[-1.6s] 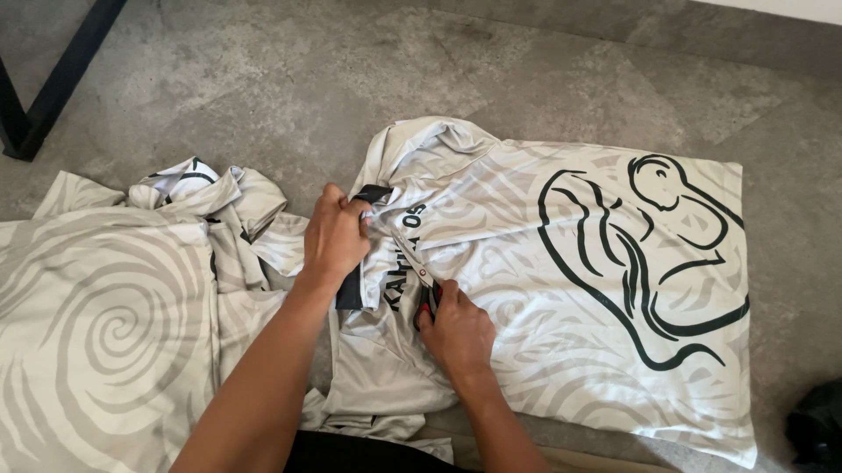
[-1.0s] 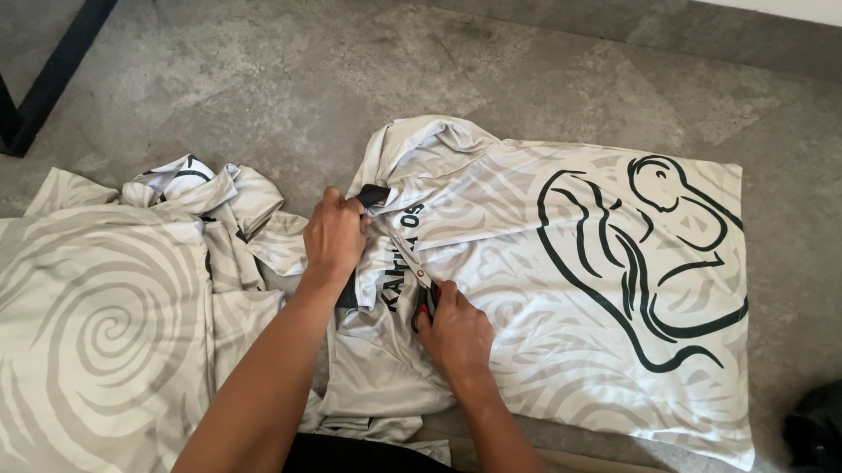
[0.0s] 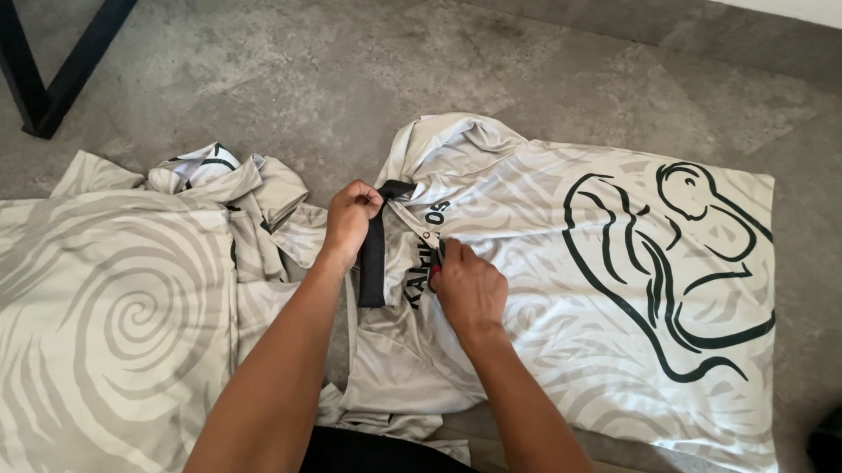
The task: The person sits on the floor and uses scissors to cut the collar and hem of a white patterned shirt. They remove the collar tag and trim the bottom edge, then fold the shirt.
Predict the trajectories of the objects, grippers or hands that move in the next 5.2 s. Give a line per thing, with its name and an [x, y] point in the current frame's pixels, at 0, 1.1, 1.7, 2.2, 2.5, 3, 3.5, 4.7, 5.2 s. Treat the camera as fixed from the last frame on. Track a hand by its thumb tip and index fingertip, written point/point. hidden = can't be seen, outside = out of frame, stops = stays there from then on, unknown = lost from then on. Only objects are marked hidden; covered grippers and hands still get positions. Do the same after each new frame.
scissors with red and black handles: [429, 240] [437, 215] [438, 211] [437, 213] [440, 215] [436, 213] [451, 228] outside outside
white patterned shirt with black collar and line drawing: [566, 282] [570, 283] [570, 284] [568, 283] [568, 282] [569, 282] [568, 281] [490, 231] [490, 231]
left hand: [377, 203]/[381, 199] [379, 199]/[380, 197] [382, 200]/[382, 196] [379, 193]/[380, 191] [380, 191]/[380, 188] [382, 195]/[381, 192] [382, 197]/[382, 192] outside outside
right hand: [447, 272]/[453, 256] [476, 227]/[463, 213] [478, 222]/[464, 209] [465, 230]/[460, 209] [465, 235]/[463, 212] [468, 231]/[459, 210] [466, 262]/[472, 227] outside outside

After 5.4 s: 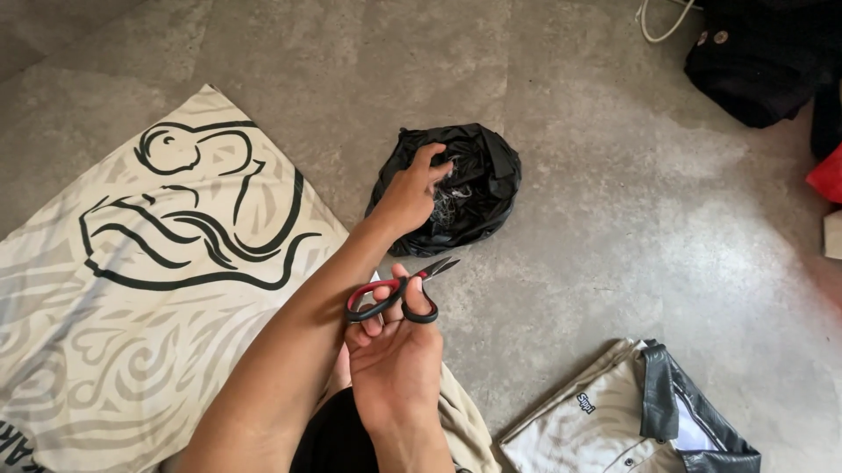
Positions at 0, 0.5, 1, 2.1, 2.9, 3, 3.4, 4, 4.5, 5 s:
scissors with red and black handles: [403, 285] [375, 323] [223, 369] outside outside outside outside outside outside outside
white patterned shirt with black collar and line drawing: [129, 296] [129, 296] [129, 296] [214, 271] [219, 272] [219, 269] [213, 275] [212, 275] [203, 279] [209, 272]
left hand: [428, 190]/[443, 148] [431, 181]/[436, 174] [325, 246]/[327, 229] outside outside outside outside outside outside outside
right hand: [413, 281]/[397, 270] [396, 285]/[380, 277] [268, 319]/[293, 269] outside/[119, 459] outside/[114, 447] outside/[116, 444] outside/[121, 442] outside/[151, 447] outside/[156, 441] outside/[174, 422]

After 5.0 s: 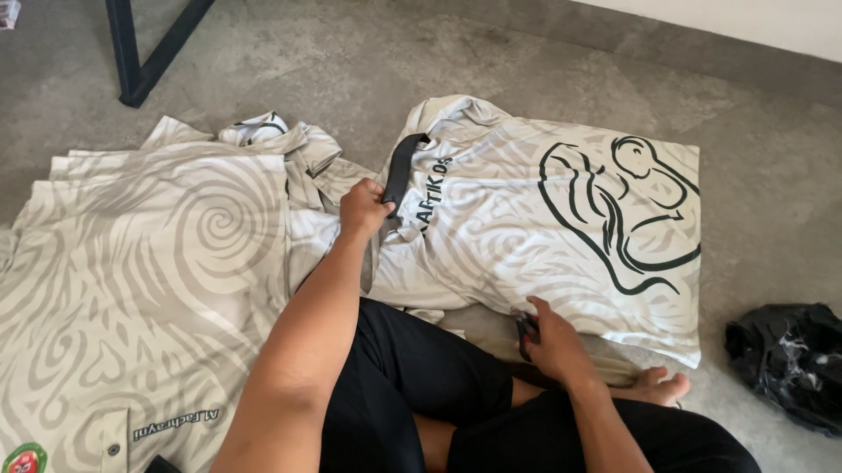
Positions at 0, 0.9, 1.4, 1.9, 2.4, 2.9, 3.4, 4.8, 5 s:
scissors with red and black handles: [524, 326] [713, 378] [705, 378] stops
white patterned shirt with black collar and line drawing: [530, 225] [594, 227] [578, 226] [563, 231] [550, 232] [552, 238] [568, 232] [519, 216] [508, 203]
left hand: [393, 205]/[381, 193] [447, 294]/[436, 282] [436, 301]/[435, 291] [396, 270]/[375, 275] [391, 242]/[378, 234] [397, 238]/[383, 242] [394, 247]/[371, 235] [405, 234]/[400, 220] [407, 233]/[400, 218]
right hand: [521, 346]/[529, 297] [706, 402]/[725, 389] [677, 377]/[680, 348] [688, 377]/[682, 362] [683, 363]/[700, 354] [676, 363]/[698, 355] [674, 373]/[667, 349] [472, 272]/[475, 241] [404, 250]/[413, 224]

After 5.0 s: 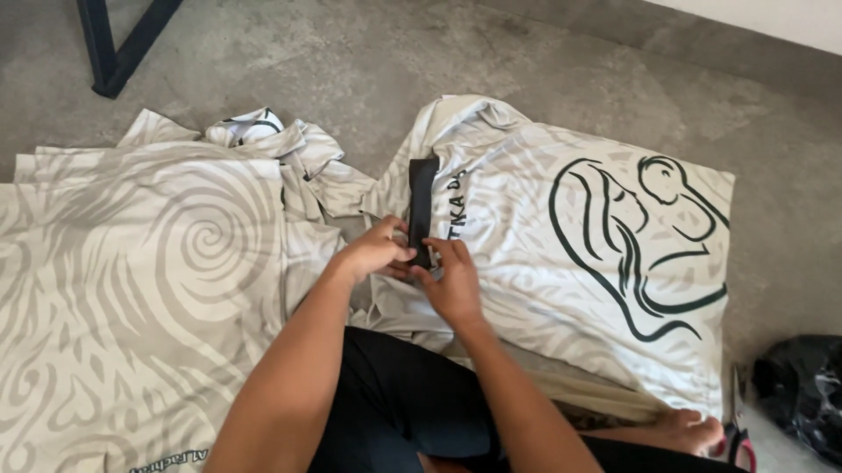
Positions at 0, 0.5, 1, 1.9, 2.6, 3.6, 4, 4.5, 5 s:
left hand: [420, 252]/[411, 233] [427, 244]/[406, 212] [420, 221]/[397, 206] [421, 202]/[421, 203] [443, 226]/[434, 228] [437, 234]/[435, 226] [413, 207]/[417, 201] [425, 228]/[424, 219] [402, 196]/[404, 204]
right hand: [416, 270]/[426, 241] [419, 272]/[421, 241] [427, 262]/[419, 252] [431, 246]/[444, 223] [444, 245]/[470, 226] [435, 245]/[450, 226] [454, 246]/[461, 238] [457, 246]/[460, 242] [436, 248]/[438, 242]

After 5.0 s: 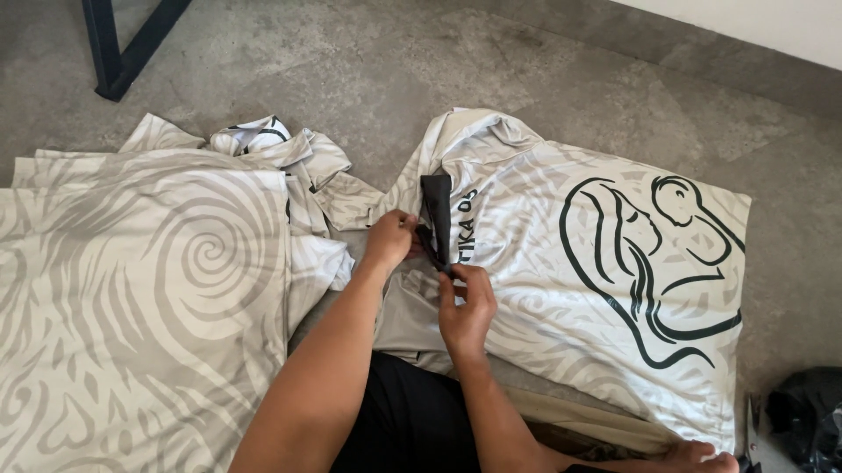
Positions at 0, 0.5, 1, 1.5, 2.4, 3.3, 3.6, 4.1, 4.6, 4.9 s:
white patterned shirt with black collar and line drawing: [566, 267] [564, 267] [562, 268] [559, 268] [561, 267] [565, 276] [564, 271] [570, 283] [561, 270] [565, 227]
left hand: [413, 215]/[414, 222] [428, 237]/[427, 241] [427, 238]/[424, 245] [426, 236]/[423, 245] [421, 230]/[422, 229] [442, 247]/[435, 249] [470, 366]/[472, 333] [480, 354]/[467, 352] [513, 226]/[489, 184] [515, 196]/[504, 148]
right hand: [448, 274]/[451, 268] [424, 278]/[415, 276] [420, 281]/[414, 279] [415, 286]/[410, 283] [416, 290]/[409, 288] [571, 338]/[577, 319] [709, 431]/[714, 413] [710, 425]/[715, 418] [675, 298]/[687, 268] [673, 260]/[696, 230]

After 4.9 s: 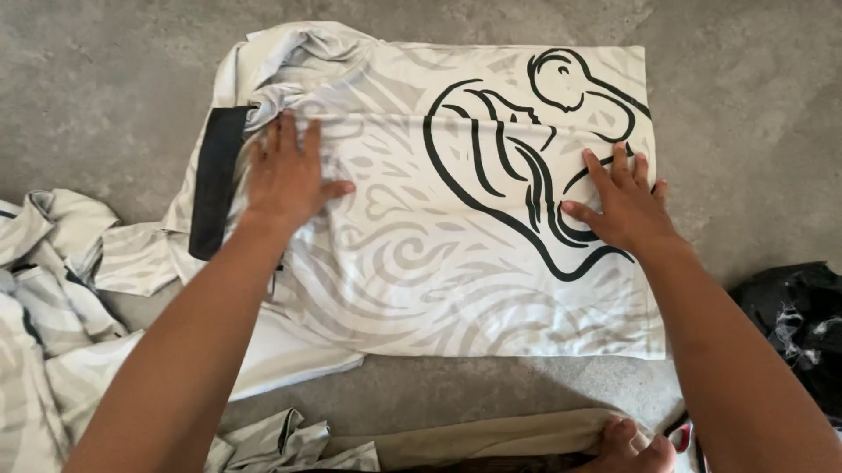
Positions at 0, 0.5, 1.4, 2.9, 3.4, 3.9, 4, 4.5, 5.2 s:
white patterned shirt with black collar and line drawing: [428, 204] [431, 217] [419, 244] [429, 274] [429, 246] [429, 252] [431, 249] [427, 251] [426, 265]
left hand: [350, 186]/[313, 125] [306, 388]/[319, 351] [215, 383]/[228, 355] [226, 375]/[216, 337] [207, 328]/[195, 326] [199, 300]/[202, 276] [232, 338]/[214, 320] [198, 329]/[191, 323] [216, 321]/[213, 314]
right hand: [566, 202]/[586, 154] [592, 373]/[590, 340] [626, 360]/[636, 325] [686, 342]/[695, 326] [649, 347]/[644, 331] [639, 350]/[642, 322] [640, 350]/[645, 322] [669, 350]/[658, 343] [668, 332]/[672, 330]

